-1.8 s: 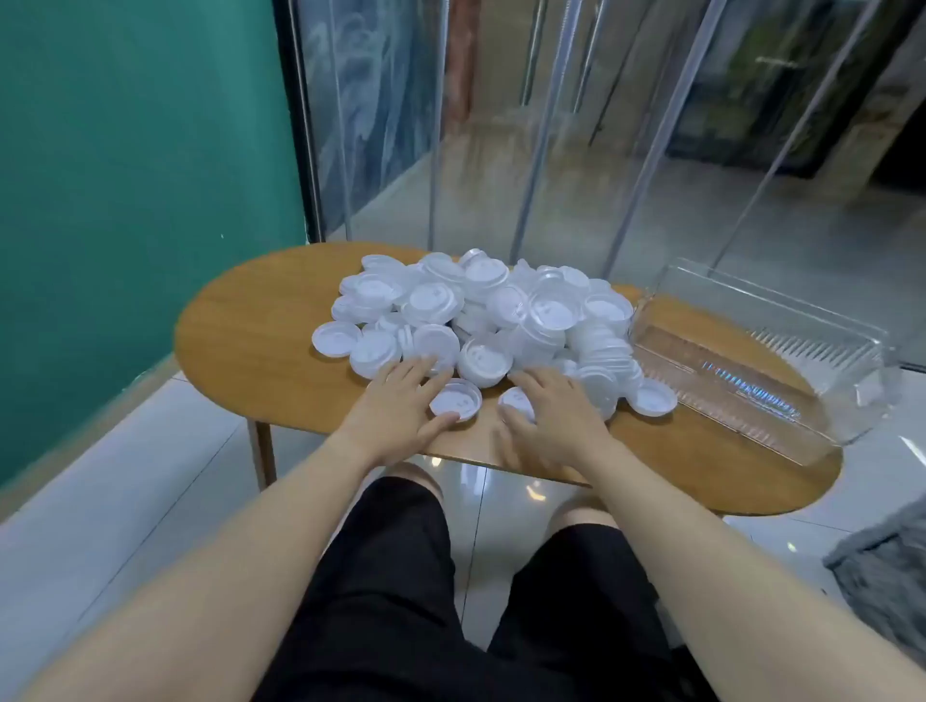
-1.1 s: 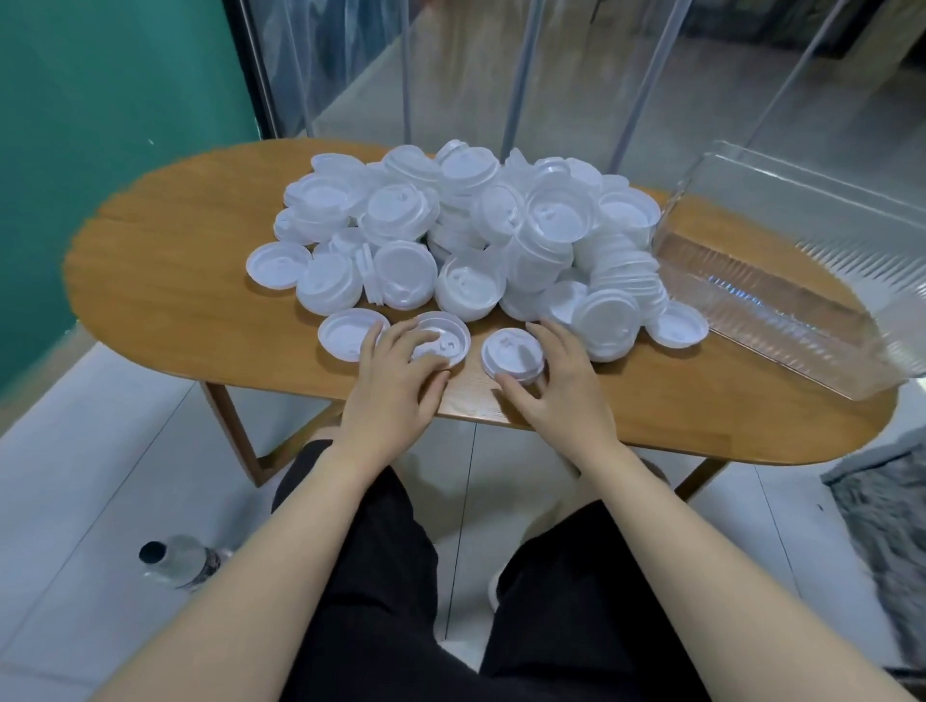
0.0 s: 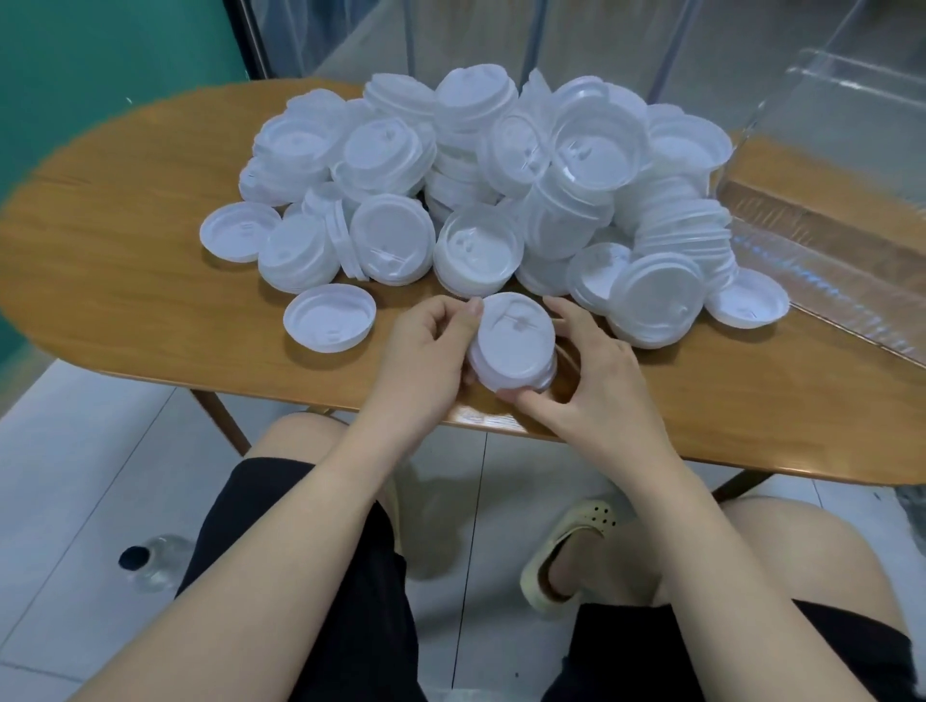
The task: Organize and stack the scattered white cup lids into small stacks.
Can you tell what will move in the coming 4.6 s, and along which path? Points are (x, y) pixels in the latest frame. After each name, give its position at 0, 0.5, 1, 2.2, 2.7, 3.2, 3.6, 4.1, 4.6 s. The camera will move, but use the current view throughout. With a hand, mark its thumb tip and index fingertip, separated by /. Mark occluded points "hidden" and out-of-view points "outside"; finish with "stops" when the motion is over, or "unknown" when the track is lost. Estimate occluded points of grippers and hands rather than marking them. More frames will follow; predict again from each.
short stack of white cup lids: (515, 373) (521, 374) (520, 370) (524, 372) (494, 361) (482, 355) (487, 362) (484, 362) (481, 356)
white cup lid: (514, 334) (522, 341) (513, 346) (519, 351) (494, 352) (482, 347) hidden hidden hidden
white cup lid: (328, 317) (328, 317) (328, 317) (328, 317) (339, 316) (381, 309) (456, 316) (481, 338) (482, 342)
left hand: (474, 301)/(485, 332) (484, 305)/(496, 341) (497, 334)/(500, 309) (507, 339)/(505, 310) (372, 351)/(353, 325) (388, 341)/(378, 339) (427, 323)/(419, 289) (461, 325)/(466, 291) (448, 313)/(457, 300)
right hand: (497, 390)/(535, 299) (498, 400)/(531, 311) (502, 400)/(528, 320) (507, 394)/(529, 325) (485, 398)/(507, 322) (472, 392)/(495, 322) (471, 393)/(492, 320) (470, 394)/(497, 313) (475, 376)/(492, 317)

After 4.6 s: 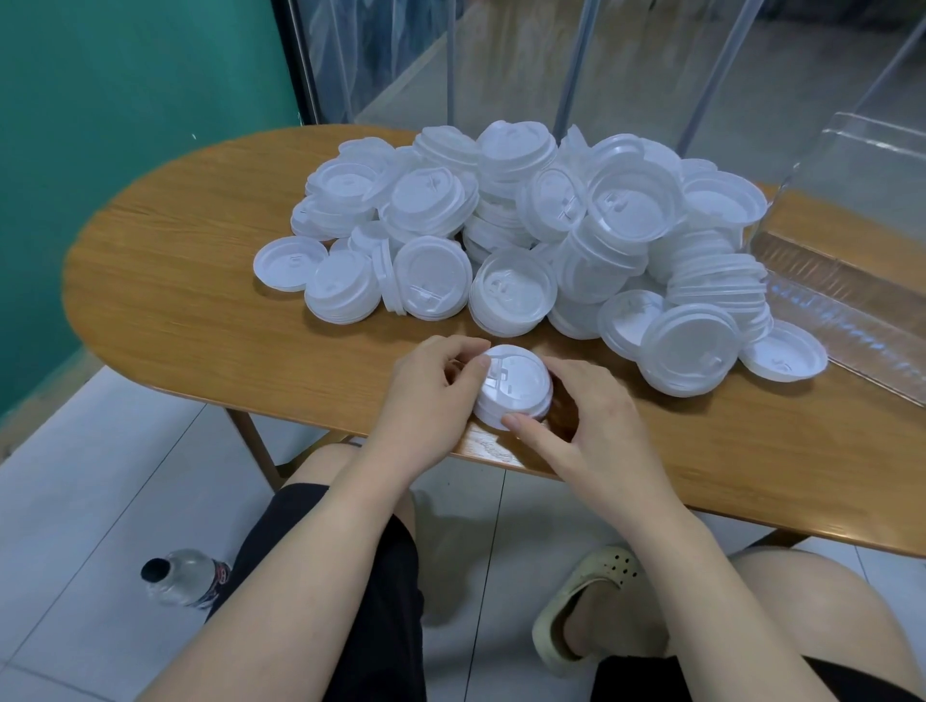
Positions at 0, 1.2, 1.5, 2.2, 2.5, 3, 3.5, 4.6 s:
white cup lid: (388, 276) (388, 276) (389, 288) (375, 281) (456, 337) (504, 380) stops
white cup lid: (433, 276) (433, 276) (433, 276) (433, 276) (433, 276) (433, 276) (433, 276) (414, 284)
left hand: (482, 351)/(491, 339) (407, 307)/(376, 248) (411, 318)/(374, 246) (400, 318)/(344, 252) (475, 371)/(446, 289) (531, 405)/(510, 340) (528, 398)/(513, 347) (439, 307)/(382, 250)
right hand: (506, 415)/(524, 357) (489, 429)/(520, 362) (492, 426)/(522, 365) (495, 428)/(520, 359) (494, 434)/(535, 338) (497, 441)/(524, 352) (498, 430)/(515, 352) (484, 431)/(509, 370)

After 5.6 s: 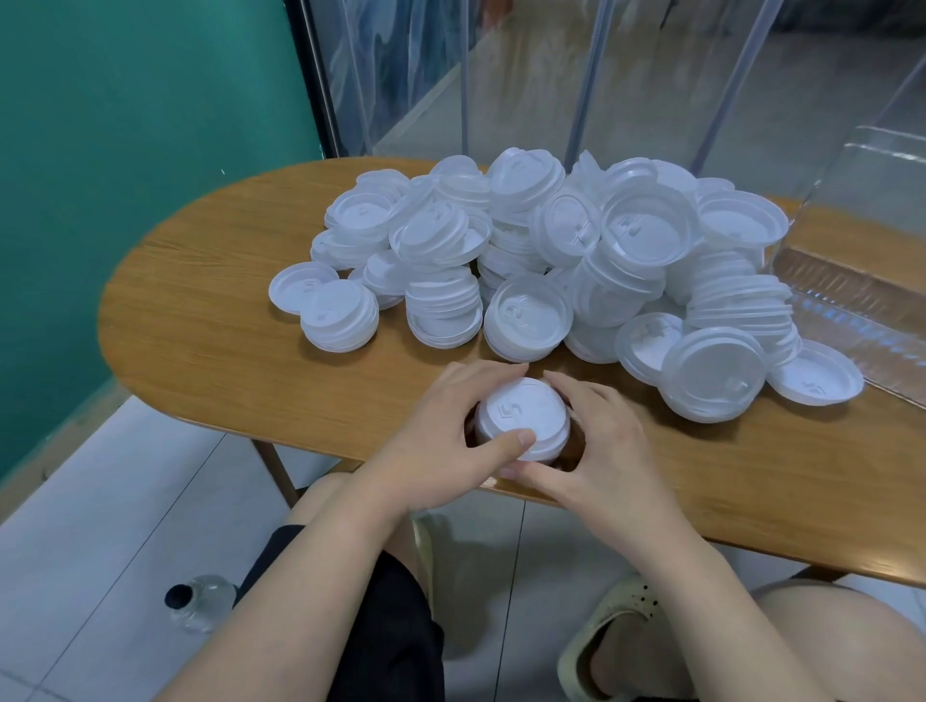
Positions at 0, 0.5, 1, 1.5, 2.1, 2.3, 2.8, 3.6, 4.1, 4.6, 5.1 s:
short stack of white cup lids: (522, 427) (518, 426) (507, 416) (482, 409) stops
white cup lid: (522, 414) (518, 413) (505, 404) (479, 398) (484, 399) (482, 399) (492, 400) hidden hidden hidden hidden
few nested white cup lids: (339, 314) (339, 314) (336, 311) (331, 310) (406, 351) (390, 348) (429, 359) (477, 401) stops
white cup lid: hidden hidden hidden hidden hidden hidden (386, 361) (386, 361) (397, 368) (408, 354) (390, 368)
left hand: (529, 434)/(525, 368) (517, 434)/(516, 368) (351, 329)/(325, 306) (374, 318)/(307, 287) (438, 387)/(402, 326) (428, 377)/(378, 317) (452, 398)/(417, 332) (480, 414)/(477, 365) (420, 373)/(409, 341) (408, 367)/(392, 364) (360, 362)/(352, 354)
right hand: (498, 475)/(533, 375) (500, 463)/(523, 391) (490, 454)/(519, 385) (466, 445)/(494, 379) (464, 448)/(493, 379) (467, 452)/(493, 381) (465, 449)/(492, 376) (467, 453)/(496, 372) (469, 450)/(498, 369) (468, 448)/(494, 381) (469, 447)/(498, 374)

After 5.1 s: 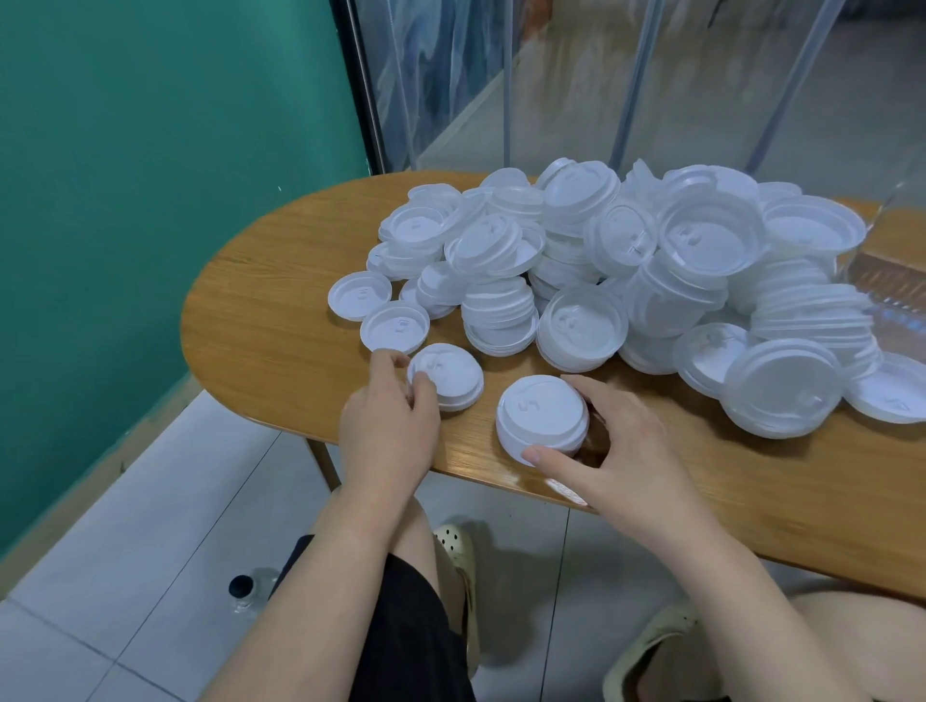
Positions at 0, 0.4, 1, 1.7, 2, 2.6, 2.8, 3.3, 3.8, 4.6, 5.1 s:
short stack of white cup lids: (543, 421) (558, 425) (568, 436) (561, 429) (558, 423) (553, 416) (555, 416) (556, 415) (557, 415) (561, 418) (566, 420)
white cup lid: (446, 376) (461, 379) (557, 412) (562, 411) (557, 407) (552, 403) (553, 403) (555, 400) (556, 400) hidden hidden
white cup lid: (395, 327) (395, 327) (395, 327) (395, 327) (395, 327) (397, 331) (407, 340) (440, 365) (447, 377) (557, 400) (565, 404)
left hand: (417, 371)/(409, 362) (487, 393)/(442, 353) (562, 437)/(544, 374) (561, 428)/(553, 373) (545, 399)/(536, 350) (410, 361)/(411, 343) (418, 363)/(423, 355) (416, 356)/(410, 339) (474, 382)/(434, 349) (568, 427)/(547, 359) (561, 399)/(559, 364)
right hand: (525, 456)/(554, 384) (543, 462)/(571, 378) (555, 475)/(588, 372) (551, 467)/(576, 369) (549, 461)/(570, 370) (545, 450)/(570, 370) (545, 450)/(570, 370) (548, 449)/(572, 370) (547, 452)/(571, 371) (545, 454)/(570, 371) (548, 450)/(568, 378)

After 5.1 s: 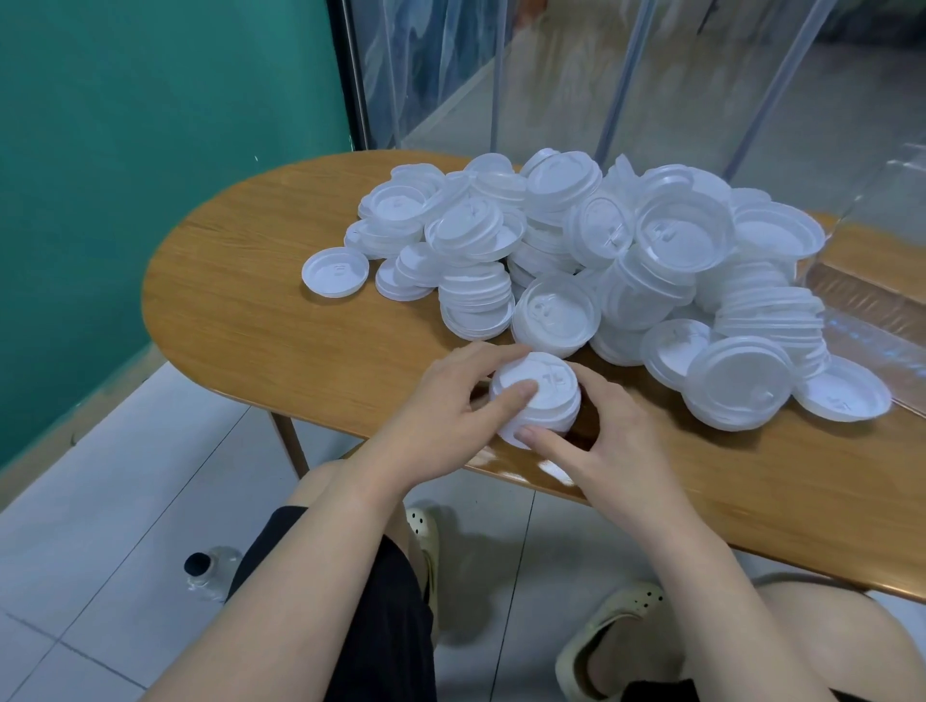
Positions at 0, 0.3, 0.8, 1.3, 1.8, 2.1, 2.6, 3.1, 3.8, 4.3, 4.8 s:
short stack of white cup lids: (535, 404) (587, 405) (606, 409) (595, 408) stops
white cup lid: (535, 386) (591, 389) (614, 395) (601, 394) (598, 395) hidden hidden hidden hidden hidden hidden
white cup lid: (556, 311) (558, 314) (556, 313) (537, 330) (552, 316) (577, 362) (592, 391) (592, 396) stops
left hand: (532, 383)/(532, 350) (517, 341)/(537, 317) (544, 348)/(548, 348) (539, 362)/(521, 358) (545, 339)/(525, 307) (553, 354)/(558, 339) (570, 368)/(568, 366) (578, 371)/(576, 371) (570, 369)/(572, 379) (525, 360)/(526, 351) (538, 347)/(527, 351)
right hand: (516, 433)/(540, 364) (569, 443)/(599, 379) (579, 438)/(615, 380) (569, 439)/(615, 364) (569, 443)/(603, 370) (567, 443)/(606, 367) (565, 449)/(615, 354) (569, 442)/(606, 356) (565, 444)/(591, 371) (567, 442)/(603, 364) (566, 445)/(599, 368)

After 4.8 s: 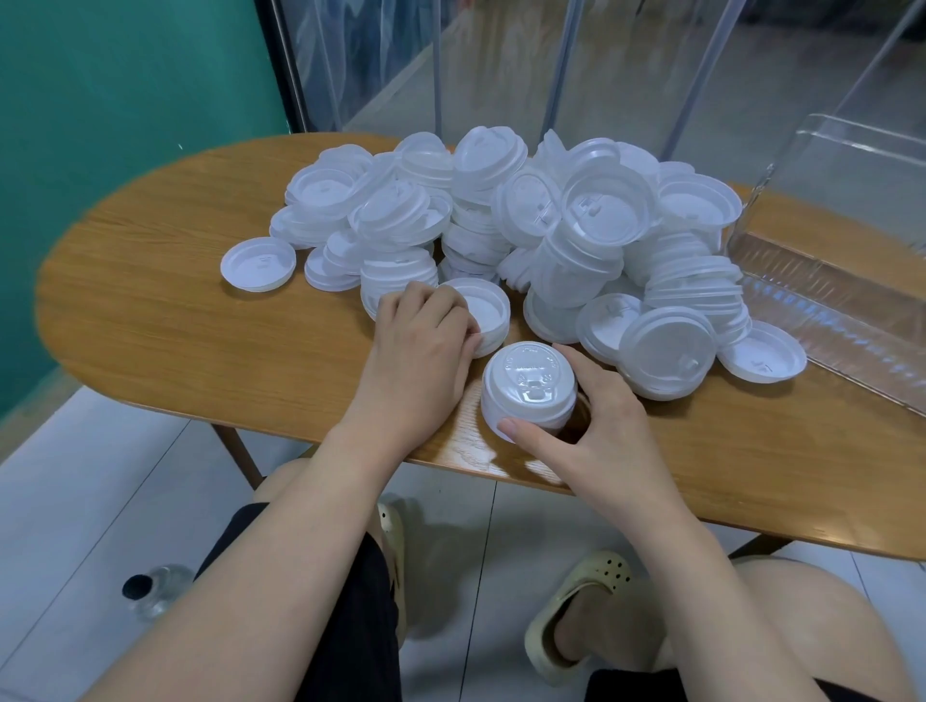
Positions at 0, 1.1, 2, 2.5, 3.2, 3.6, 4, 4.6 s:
white cup lid: (472, 311) (527, 360) (531, 376) (534, 377) (535, 380) (535, 381) (534, 380) hidden
white cup lid: hidden (465, 311) (465, 311) (465, 311) (466, 319) (464, 326) (443, 314) (507, 371)
left hand: (471, 330)/(462, 335) (490, 346)/(493, 334) (494, 355)/(513, 347) (502, 366)/(520, 354) (457, 350)/(457, 346) (471, 360)/(453, 357) (457, 324)/(438, 318) (504, 349)/(504, 339)
right hand: (501, 428)/(532, 348) (500, 437)/(543, 338) (506, 436)/(544, 334) (515, 430)/(545, 330) (519, 414)/(548, 338) (518, 417)/(548, 338) (514, 424)/(542, 342) (509, 436)/(533, 347)

